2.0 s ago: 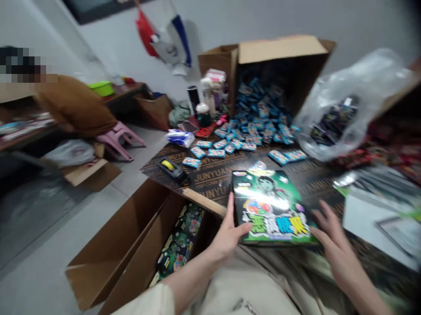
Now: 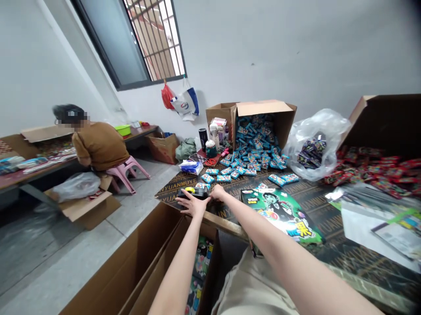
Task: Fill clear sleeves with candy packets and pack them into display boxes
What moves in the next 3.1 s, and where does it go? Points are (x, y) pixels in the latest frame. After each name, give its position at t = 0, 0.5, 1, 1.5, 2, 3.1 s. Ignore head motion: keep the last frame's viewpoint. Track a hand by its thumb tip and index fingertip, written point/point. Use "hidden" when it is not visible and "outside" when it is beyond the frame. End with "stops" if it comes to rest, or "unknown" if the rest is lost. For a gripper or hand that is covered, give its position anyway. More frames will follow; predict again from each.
green printed candy display box: (282, 217) (282, 217) (280, 216) (279, 217) (280, 217) (279, 232)
black tape dispenser with yellow roll: (193, 194) (185, 192) stops
strip of clear tape: hidden (233, 191) (304, 275) (293, 250) hidden hidden
left hand: (210, 197)/(183, 190) (211, 197)/(199, 186) (288, 248)/(294, 230) (286, 249)/(295, 231) (284, 251)/(295, 232) (263, 235)/(258, 226)
right hand: (211, 191)/(213, 190) (234, 194)/(237, 198) (315, 282)/(312, 284) (291, 248)/(297, 265) (333, 225)/(319, 220) (301, 236)/(294, 227)

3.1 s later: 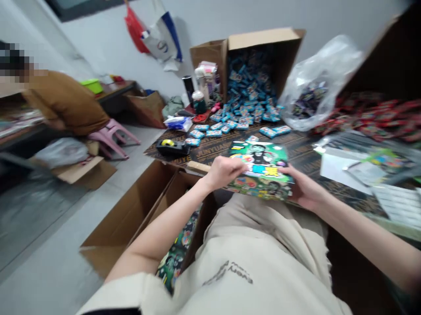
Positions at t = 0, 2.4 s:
clear sleeve with printed card: (380, 166) (380, 151)
left hand: (244, 170)/(241, 165) (250, 162)/(250, 156)
right hand: (280, 171)/(276, 166) (393, 163)/(409, 163)

